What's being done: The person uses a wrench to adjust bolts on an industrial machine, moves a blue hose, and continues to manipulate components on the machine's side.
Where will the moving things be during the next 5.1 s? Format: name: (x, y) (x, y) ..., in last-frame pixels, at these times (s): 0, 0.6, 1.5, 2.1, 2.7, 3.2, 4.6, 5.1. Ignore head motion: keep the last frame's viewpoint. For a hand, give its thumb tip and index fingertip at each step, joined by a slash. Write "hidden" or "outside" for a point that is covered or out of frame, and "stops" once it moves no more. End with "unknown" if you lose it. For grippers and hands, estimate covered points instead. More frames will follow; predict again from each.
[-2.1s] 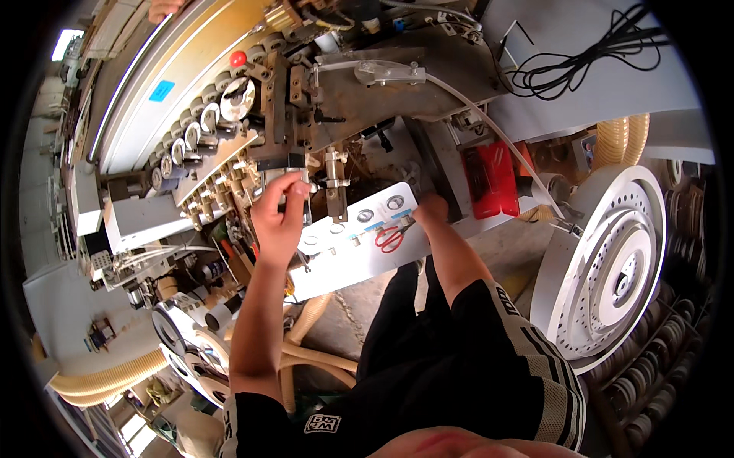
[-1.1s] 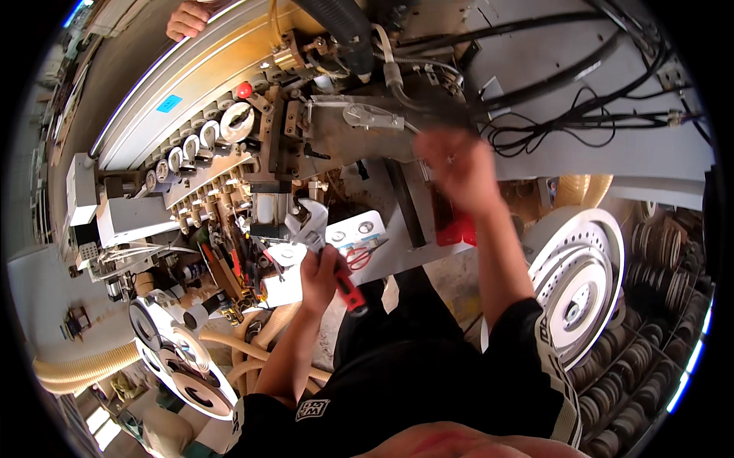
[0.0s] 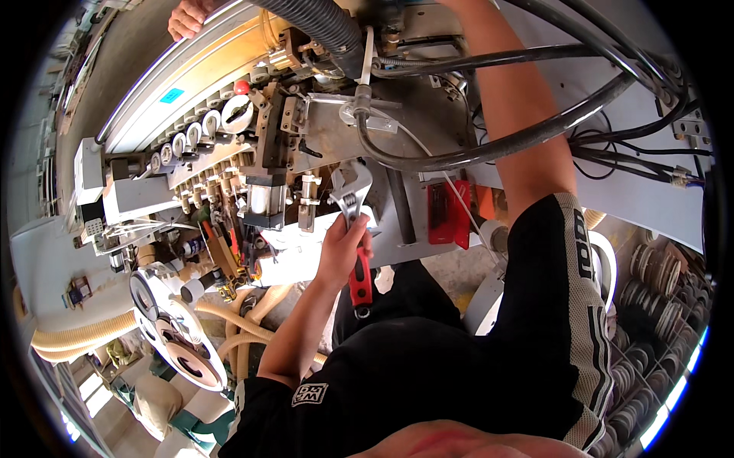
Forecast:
adjustable wrench with red handle: (356, 235) (366, 238) (458, 105) (446, 77) (391, 112) (457, 91) (455, 70) (451, 68)
left hand: (364, 218)/(368, 224) (375, 215)/(377, 220) (407, 136)/(405, 117) (274, 185)/(276, 181) stops
right hand: outside outside (446, 115)/(459, 105) (439, 86)/(451, 71) (380, 94)/(387, 98) (444, 76)/(455, 92) (445, 56)/(453, 73) (442, 56)/(451, 69)

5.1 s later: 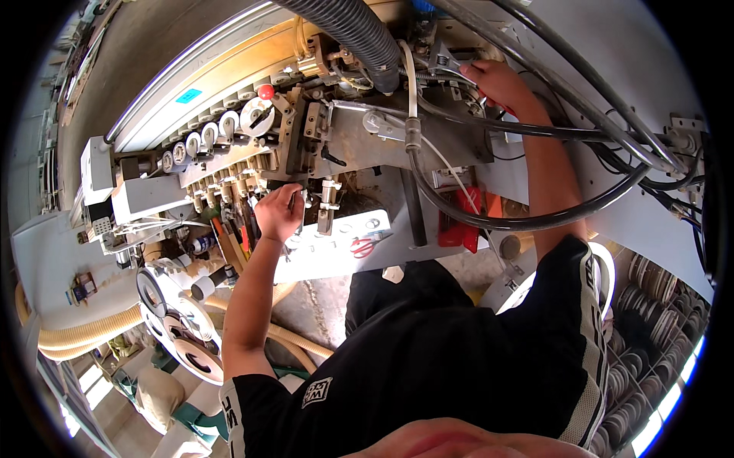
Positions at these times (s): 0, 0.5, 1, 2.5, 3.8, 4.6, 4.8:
adjustable wrench with red handle: (473, 82) (473, 86) (409, 113) (464, 128) (476, 115) (416, 117) (460, 126)
right hand: (464, 71)/(472, 84) (464, 74)/(468, 86) (413, 100)/(411, 102) (459, 114)/(454, 120) (466, 95)/(470, 105) (411, 99)/(403, 103) (457, 110)/(451, 118)

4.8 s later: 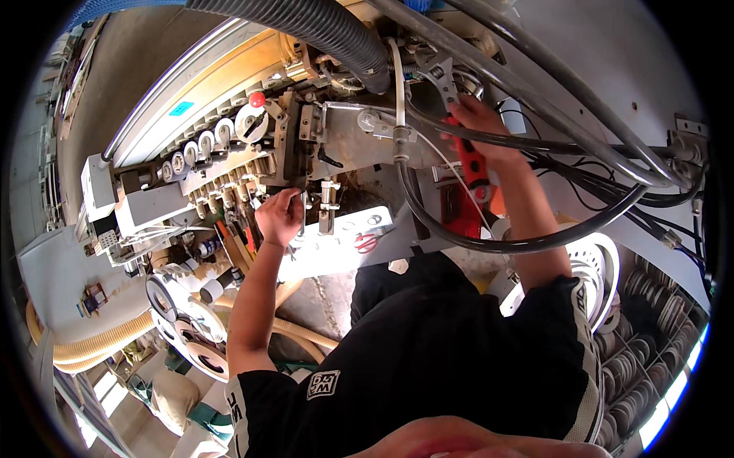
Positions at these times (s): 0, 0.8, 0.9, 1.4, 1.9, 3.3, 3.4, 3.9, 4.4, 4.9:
adjustable wrench with red handle: (455, 121) (466, 88) (457, 99) (446, 131) (474, 88) (476, 91) (476, 89) (413, 120) (474, 95) (476, 88)
right hand: (451, 105)/(446, 112) (454, 78)/(458, 87) (446, 72)/(443, 83) (445, 110)/(437, 118) (460, 65)/(458, 71) (493, 167)/(490, 174) (480, 127)/(476, 135) (408, 91)/(402, 96) (461, 73)/(461, 92) (461, 65)/(470, 75)

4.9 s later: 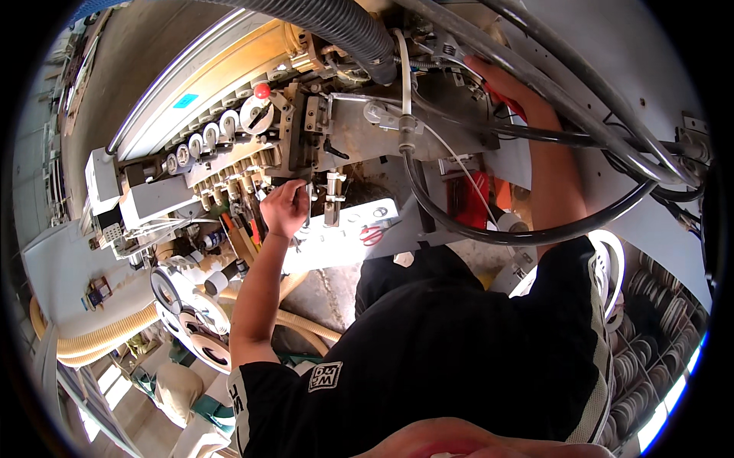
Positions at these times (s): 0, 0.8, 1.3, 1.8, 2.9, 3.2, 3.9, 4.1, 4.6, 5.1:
adjustable wrench with red handle: (482, 80) (462, 123) (487, 80) (478, 72) (485, 88) (484, 79) (410, 113) (440, 122) (484, 80) (470, 89)
right hand: (466, 57)/(475, 67) (455, 98)/(450, 106) (473, 60)/(472, 67) (455, 47)/(459, 51) (474, 66)/(477, 73) (465, 60)/(470, 71) (412, 80)/(407, 95) (433, 88)/(430, 101) (470, 61)/(474, 72) (460, 67)/(461, 78)

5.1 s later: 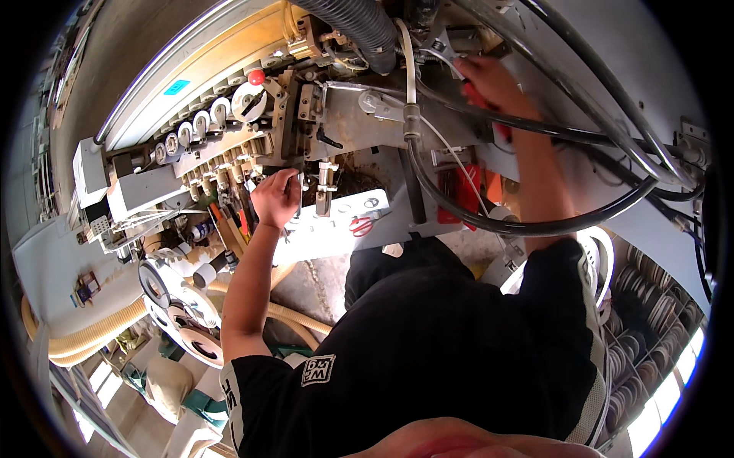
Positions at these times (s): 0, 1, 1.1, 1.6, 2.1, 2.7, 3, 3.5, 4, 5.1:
adjustable wrench with red handle: (469, 82) (480, 64) (479, 61) (402, 97) (475, 79) (426, 118) (479, 96) (477, 65) (403, 98) (426, 97)
right hand: (460, 61)/(460, 71) (464, 45)/(464, 48) (462, 44)/(463, 47) (406, 72)/(403, 73) (464, 57)/(467, 70) (429, 89)/(420, 96) (472, 80)/(471, 93) (469, 54)/(470, 60) (408, 76)/(401, 81) (420, 66)/(421, 75)

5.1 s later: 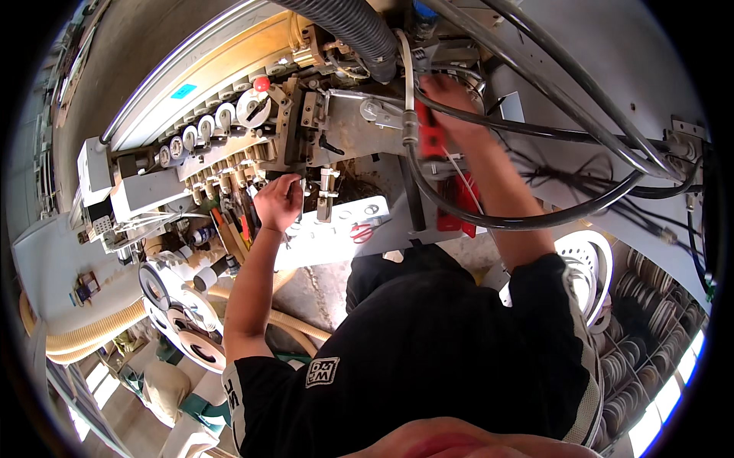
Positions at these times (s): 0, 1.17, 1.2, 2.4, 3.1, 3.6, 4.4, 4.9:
adjustable wrench with red handle: (427, 105) (431, 159) (430, 161) (459, 116) (456, 151) (459, 123) (483, 88) (461, 94)
left hand: (296, 182)/(297, 179) (440, 187)/(436, 179) (439, 188)/(436, 184) (478, 125)/(475, 131) (471, 171)/(466, 172) (476, 137)/(473, 142) (494, 83)/(500, 79) (475, 101)/(481, 100)
right hand: (422, 75)/(423, 84) (449, 139)/(452, 138) (452, 137)/(458, 132) (462, 31)/(471, 13) (413, 13)/outside (411, 10)/outside (408, 14)/outside (407, 14)/outside

